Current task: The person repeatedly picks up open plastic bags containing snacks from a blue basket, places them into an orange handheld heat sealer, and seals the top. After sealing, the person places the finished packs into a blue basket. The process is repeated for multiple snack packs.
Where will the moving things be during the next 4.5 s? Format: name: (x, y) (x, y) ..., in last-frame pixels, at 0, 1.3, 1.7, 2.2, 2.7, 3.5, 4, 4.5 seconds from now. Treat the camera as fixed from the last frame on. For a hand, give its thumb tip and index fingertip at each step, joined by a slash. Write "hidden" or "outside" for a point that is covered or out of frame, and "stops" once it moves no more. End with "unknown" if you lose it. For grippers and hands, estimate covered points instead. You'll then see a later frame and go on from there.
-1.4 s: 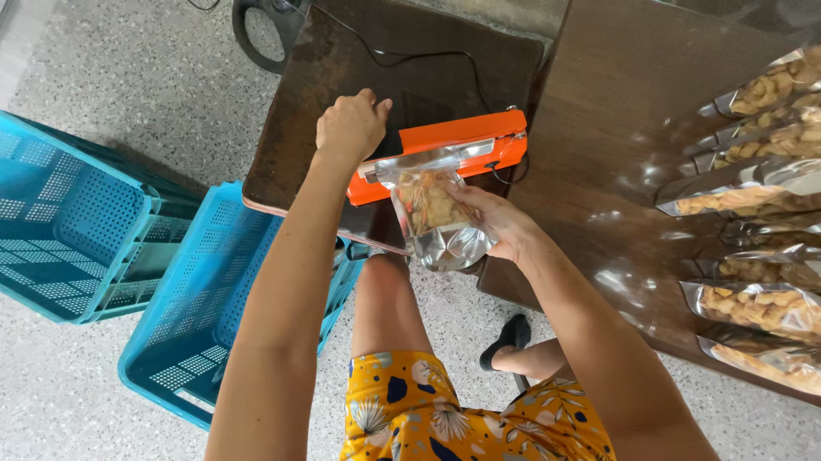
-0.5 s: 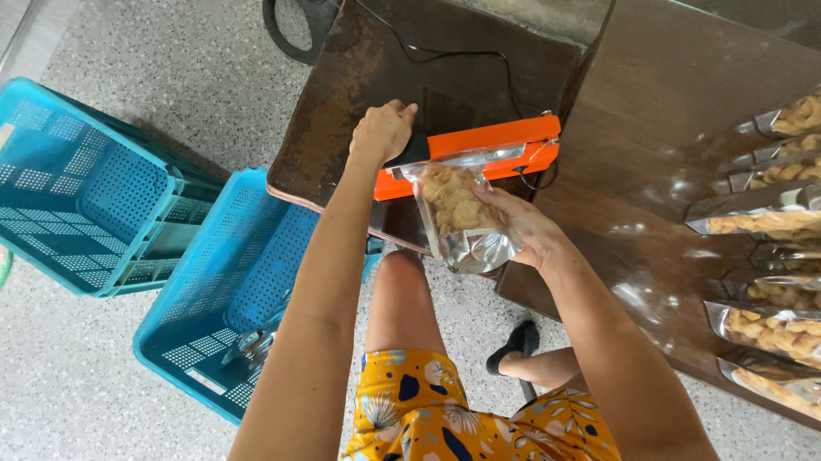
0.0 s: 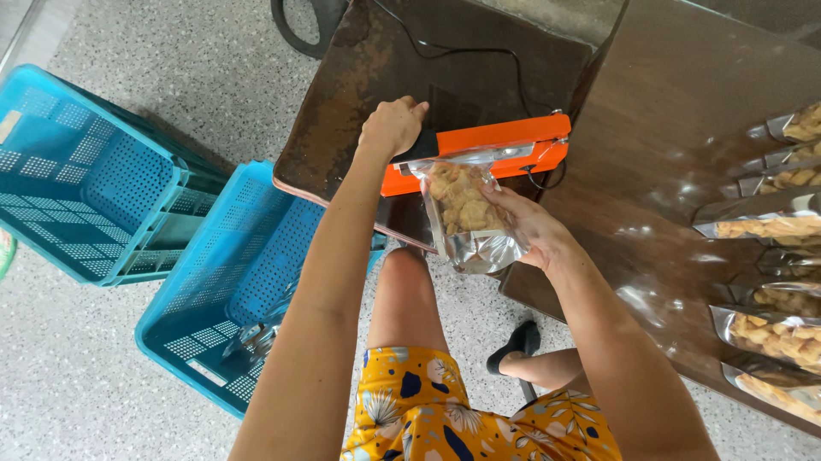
orange heat sealer: (475, 151) (476, 152) (477, 147) (467, 134) stops
clear snack pouch: (470, 213) (469, 214) (469, 213) (418, 267) (229, 260) (268, 290) hidden hidden
left hand: (424, 103)/(415, 110) (426, 104)/(417, 109) (433, 89)/(417, 93) (379, 182)/(369, 161) (187, 259)/(186, 252) (257, 289)/(250, 279) (335, 249)/(340, 252) outside
right hand: (487, 189)/(470, 191) (490, 190)/(473, 189) (491, 193)/(475, 191) (432, 275)/(428, 234) (318, 274)/(312, 237) (347, 248)/(342, 225) (476, 238)/(484, 213) (688, 269)/(709, 247)

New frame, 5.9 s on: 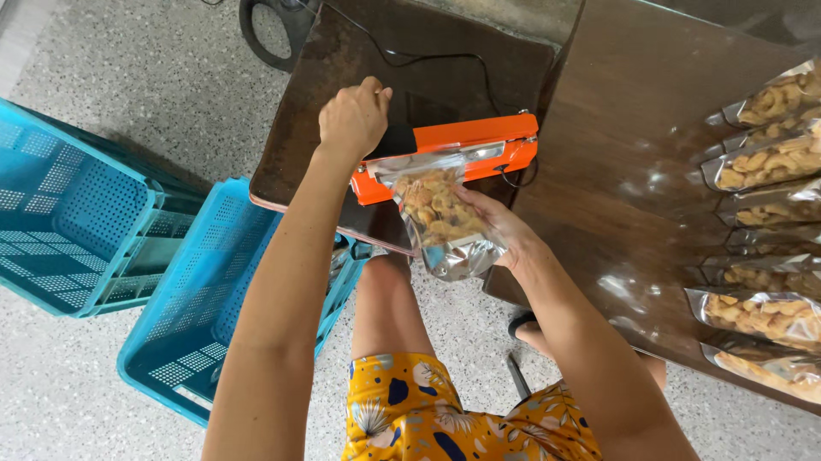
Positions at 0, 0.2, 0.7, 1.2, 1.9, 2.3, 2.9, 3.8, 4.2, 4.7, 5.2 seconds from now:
clear snack pouch: (443, 218) (442, 213) (443, 215) (445, 217) (447, 217) (447, 218) (447, 218) (396, 286) (242, 264) (268, 275) hidden
left hand: (388, 91)/(377, 96) (385, 93)/(378, 102) (376, 101)/(373, 108) (375, 106)/(378, 116) (374, 106)/(377, 114) (374, 106)/(377, 114) (375, 106)/(378, 115) (336, 219)/(332, 196) (178, 255)/(176, 252) (250, 276)/(248, 271) (251, 259)/(242, 246)
right hand: (462, 191)/(437, 196) (459, 185)/(433, 189) (461, 187)/(438, 191) (461, 189)/(436, 194) (462, 189)/(441, 186) (462, 190)/(443, 190) (463, 190)/(442, 191) (404, 293)/(393, 260) (292, 274)/(294, 233) (299, 247)/(307, 230) (327, 219)/(333, 200)

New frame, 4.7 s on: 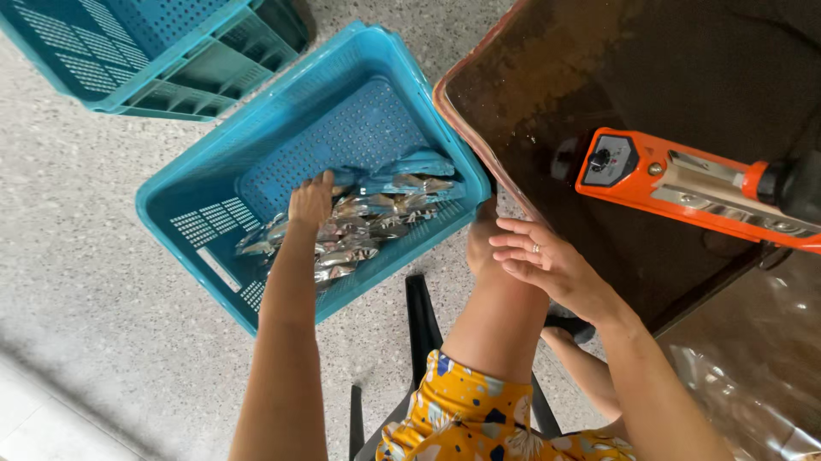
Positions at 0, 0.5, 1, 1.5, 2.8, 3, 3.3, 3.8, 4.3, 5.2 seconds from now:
orange heat sealer: (712, 188) (712, 188) (718, 206) (703, 199) outside outside outside outside outside (796, 240)
clear snack pouch: outside outside outside outside (772, 369) (693, 323) (635, 288) (613, 251) stops
left hand: (325, 189)/(326, 181) (352, 182)/(349, 162) (581, 178)/(589, 150) (570, 178)/(572, 161) outside outside outside outside/(803, 122) (803, 122)/(741, 120) (765, 122)/(722, 113)
right hand: (509, 263)/(501, 225) (566, 243)/(564, 207) (666, 303)/(652, 262) (758, 376)/(735, 327) (780, 459)/(781, 424) outside outside/(769, 376) (804, 357)/(740, 317) (813, 350)/(749, 313) (810, 351)/(735, 315)

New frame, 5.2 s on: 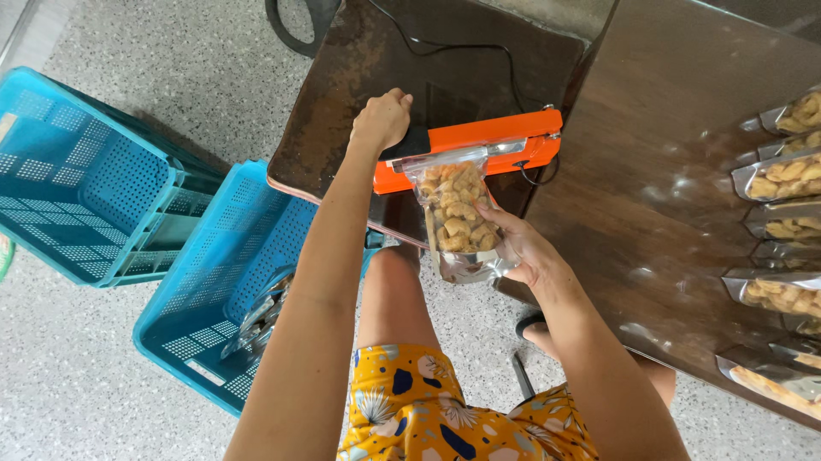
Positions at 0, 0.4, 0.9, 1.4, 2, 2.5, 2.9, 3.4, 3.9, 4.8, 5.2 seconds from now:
orange heat sealer: (468, 147) (467, 150) (468, 150) (435, 141) (435, 141) (435, 141) (435, 141) (435, 141) (435, 141) (435, 141) (462, 149)
clear snack pouch: (458, 214) (458, 215) (459, 215) (434, 245) (281, 253) (279, 233) hidden hidden hidden hidden hidden
clear snack pouch: (774, 384) (774, 384) (774, 384) (774, 384) (774, 384) (774, 384) (774, 384) (774, 384) (774, 384) (539, 250) (464, 228)
left hand: (407, 96)/(402, 101) (408, 97)/(402, 102) (407, 97)/(402, 100) (413, 55)/(403, 39) (223, 229)/(225, 226) (264, 238)/(262, 231) (273, 242)/(274, 237) (318, 235)/(324, 230) (790, 437)/outside (571, 195)/(563, 204) (432, 49)/(416, 49)
right hand: (482, 205)/(465, 209) (481, 207)/(464, 210) (483, 207)/(467, 210) (460, 253)/(444, 227) (320, 270)/(323, 226) (353, 246)/(355, 229) (365, 237)/(368, 223) (429, 245)/(428, 231) (535, 268)/(533, 253) (609, 302)/(605, 241) (503, 233)/(485, 214)

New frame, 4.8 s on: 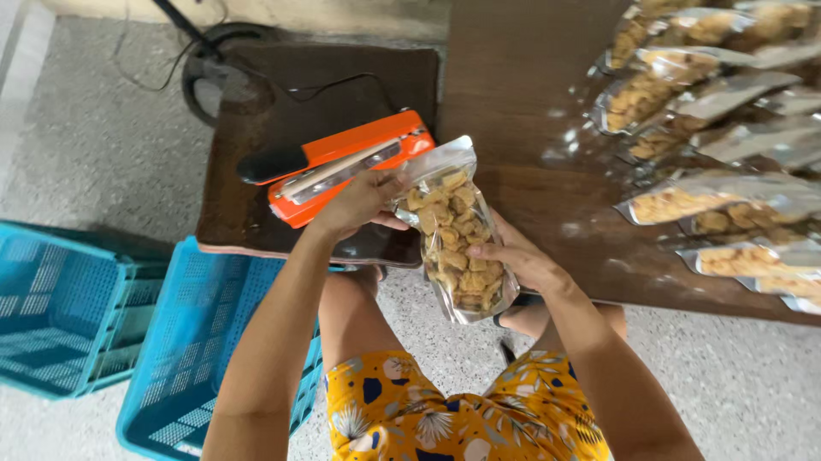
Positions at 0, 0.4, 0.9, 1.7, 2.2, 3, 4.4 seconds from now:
orange heat sealer: (346, 164) (329, 168) (332, 164) (338, 164) (340, 168) (337, 169) (303, 169)
clear snack pouch: (455, 234) (386, 237) (367, 228) (371, 230) (374, 230) (377, 229) (245, 296)
left hand: (405, 174)/(415, 184) (265, 98)/(255, 102) (268, 125)/(262, 139) (271, 134)/(273, 146) (279, 138)/(282, 146) (280, 138)/(285, 146) (124, 297)/(123, 298)
right hand: (470, 250)/(467, 203) (373, 223)/(367, 214) (337, 204)/(338, 201) (338, 204)/(339, 198) (340, 207)/(342, 203) (340, 207)/(341, 206) (211, 306)/(210, 262)

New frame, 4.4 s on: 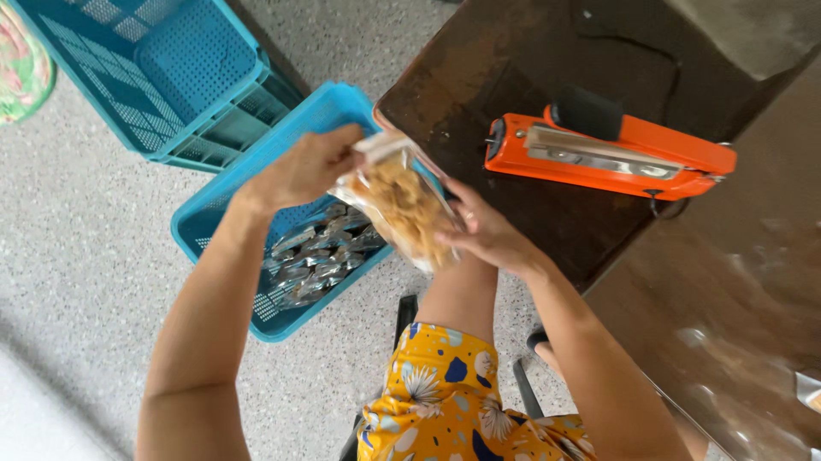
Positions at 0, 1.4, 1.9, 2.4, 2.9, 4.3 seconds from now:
orange heat sealer: (605, 151) (605, 151) (605, 151) (605, 151) (605, 151) (630, 168)
clear snack pouch: (400, 205) (363, 169) hidden hidden hidden hidden
clear snack pouch: outside outside outside outside (761, 396) (563, 224)
left hand: (356, 159)/(348, 157) (386, 178)/(376, 152) (813, 386)/outside outside outside (610, 87)/(579, 93)
right hand: (440, 235)/(445, 178) (511, 223)/(508, 207) (686, 321)/(693, 301) (703, 394)/(701, 380) outside (636, 221)/(616, 208)

